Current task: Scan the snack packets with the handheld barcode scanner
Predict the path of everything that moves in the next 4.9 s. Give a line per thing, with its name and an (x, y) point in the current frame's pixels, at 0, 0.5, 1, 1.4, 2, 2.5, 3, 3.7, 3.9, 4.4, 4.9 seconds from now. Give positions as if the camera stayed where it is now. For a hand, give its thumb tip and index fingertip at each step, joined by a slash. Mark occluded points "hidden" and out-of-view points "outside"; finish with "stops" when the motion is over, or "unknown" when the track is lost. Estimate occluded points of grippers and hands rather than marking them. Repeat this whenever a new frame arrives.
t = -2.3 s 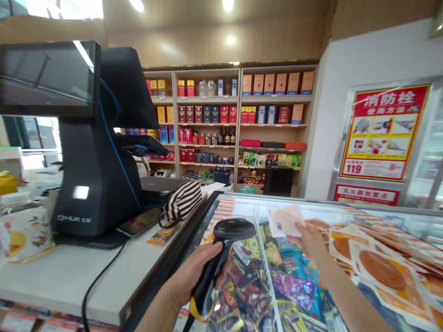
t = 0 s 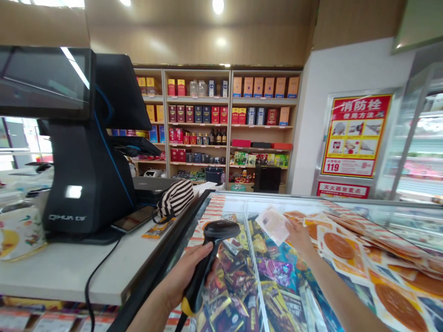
black and yellow barcode scanner: (211, 248) (222, 246) (220, 237) (220, 238) (175, 236) (193, 236) (212, 242) (208, 245) (208, 246) (209, 252) (191, 240)
white and orange snack packet: (274, 224) (280, 223) (279, 222) (280, 220) (218, 230) (226, 230) (226, 230) hidden hidden hidden hidden
white and orange snack packet: hidden hidden hidden hidden hidden hidden (313, 229) (289, 226) (280, 222) (271, 221) (260, 220)
left hand: (213, 242)/(216, 263) (224, 237)/(227, 255) (222, 231)/(226, 245) (220, 230)/(224, 246) (178, 228)/(182, 238) (196, 230)/(199, 247) (215, 234)/(219, 248) (209, 237)/(214, 251) (209, 239)/(212, 257) (208, 245)/(210, 265) (193, 235)/(198, 250)
right hand: (285, 223)/(281, 219) (289, 224)/(287, 220) (289, 224)/(286, 219) (291, 223)/(287, 219) (229, 231)/(222, 223) (262, 234)/(259, 222) (291, 235)/(285, 234) (302, 219)/(302, 219) (298, 219)/(297, 219) (288, 219)/(287, 220) (270, 218)/(269, 219)

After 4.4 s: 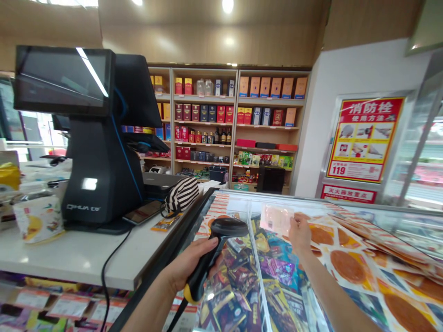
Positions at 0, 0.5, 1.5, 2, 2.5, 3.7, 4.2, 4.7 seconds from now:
black and yellow barcode scanner: (217, 244) (200, 233) (216, 238) (238, 234) (231, 244) (178, 238) (170, 243) (212, 241)
white and orange snack packet: (276, 219) (265, 218) (238, 219) (223, 220) stops
white and orange snack packet: hidden hidden hidden hidden hidden (228, 236) (216, 244) (216, 244)
left hand: (217, 239)/(219, 257) (202, 228)/(206, 243) (217, 231)/(219, 247) (239, 227)/(242, 242) (232, 239)/(234, 254) (182, 232)/(186, 245) (171, 239)/(176, 248) (213, 236)/(216, 253)
right hand: (292, 218)/(291, 219) (275, 217)/(274, 218) unknown

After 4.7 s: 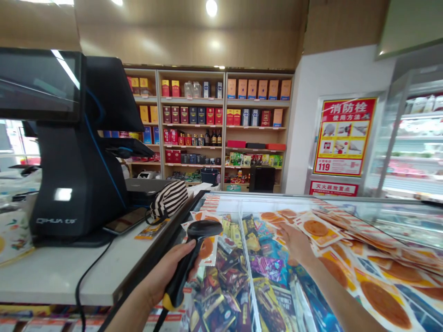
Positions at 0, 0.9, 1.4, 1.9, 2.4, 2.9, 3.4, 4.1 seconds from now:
black and yellow barcode scanner: (195, 246) (227, 248) (166, 246) (146, 254) (193, 242) (210, 242) (213, 260) (161, 247)
white and orange snack packet: (284, 232) (271, 224) (234, 227) (214, 246) stops
white and orange snack packet: hidden hidden hidden hidden (289, 236) (289, 221) (264, 222) (238, 220)
left hand: (195, 241)/(199, 258) (228, 241)/(234, 253) (171, 240)/(172, 256) (152, 246)/(157, 255) (197, 237)/(199, 251) (213, 237)/(216, 252) (213, 254)/(216, 268) (166, 238)/(169, 253)
right hand: (283, 231)/(278, 226) (280, 226)/(277, 222) (242, 233)/(236, 225) (215, 264)/(208, 249) (291, 241)/(286, 233) (300, 224)/(297, 222) (276, 221)/(274, 219) (249, 220)/(247, 217)

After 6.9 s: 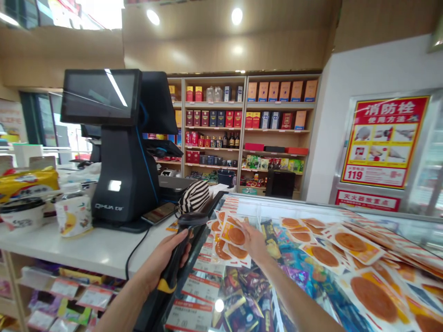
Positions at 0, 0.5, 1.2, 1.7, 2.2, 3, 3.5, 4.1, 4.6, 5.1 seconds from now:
black and yellow barcode scanner: (184, 237) (213, 239) (241, 249) (244, 256) (223, 241) (225, 221) (257, 229) (261, 244) (252, 243) (219, 221)
white and orange snack packet: hidden (322, 250) (300, 234) (290, 230) (279, 226) (239, 230) hidden hidden hidden hidden
white and orange snack packet: (352, 243) (352, 243) (352, 243) (352, 243) (352, 243) (352, 243) (346, 233) (310, 233) (299, 234) (268, 228)
left hand: (190, 230)/(192, 240) (218, 235)/(218, 252) (244, 242)/(243, 258) (245, 251)/(245, 263) (228, 236)/(227, 250) (231, 214)/(232, 226) (260, 223)/(261, 232) (264, 237)/(266, 251) (253, 237)/(256, 250) (223, 214)/(225, 225)
right hand: (246, 231)/(238, 223) (296, 250)/(292, 237) (317, 233)/(312, 232) (303, 229)/(299, 227) (292, 226)/(288, 224) (250, 234)/(245, 230) (343, 244)/(338, 234) (317, 232)/(309, 226) (307, 233)/(299, 226) unknown

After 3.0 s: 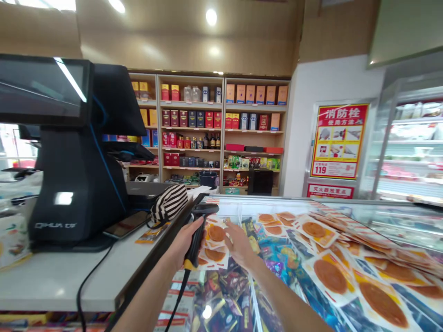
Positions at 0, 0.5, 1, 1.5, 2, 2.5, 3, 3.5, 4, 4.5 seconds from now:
black and yellow barcode scanner: (199, 227) (232, 230) (234, 246) (224, 246) (191, 228) (198, 220) (215, 223) (218, 230) (218, 232) (180, 230)
white and orange snack packet: (315, 231) (312, 224) (281, 228) (271, 230) (242, 228) (214, 226) hidden hidden hidden hidden
white and orange snack packet: hidden hidden hidden hidden hidden hidden (266, 215) (274, 216) (274, 215) (214, 226)
left hand: (204, 218)/(206, 231) (234, 224)/(235, 233) (236, 238)/(239, 252) (224, 240)/(228, 252) (196, 220)/(198, 231) (203, 214)/(205, 225) (218, 218)/(220, 230) (217, 223)/(219, 237) (218, 226)/(219, 237) (185, 223)/(185, 236)
right hand: (227, 236)/(222, 232) (310, 234)/(306, 225) (288, 226)/(282, 221) (279, 228)/(274, 222) unknown

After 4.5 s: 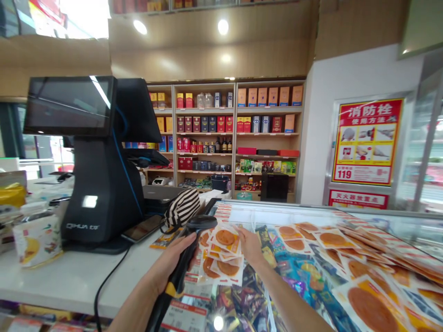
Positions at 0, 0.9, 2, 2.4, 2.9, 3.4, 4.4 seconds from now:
black and yellow barcode scanner: (192, 240) (216, 242) (232, 257) (215, 245) (200, 235) (203, 233) (224, 249)
white and orange snack packet: (289, 233) hidden (293, 234) (276, 234) (230, 237) (228, 234) hidden
left hand: (198, 233)/(197, 246) (221, 236)/(219, 250) (236, 251)/(236, 266) (222, 238)/(220, 250) (206, 226)/(207, 239) (209, 226)/(210, 240) (229, 243)/(228, 258)

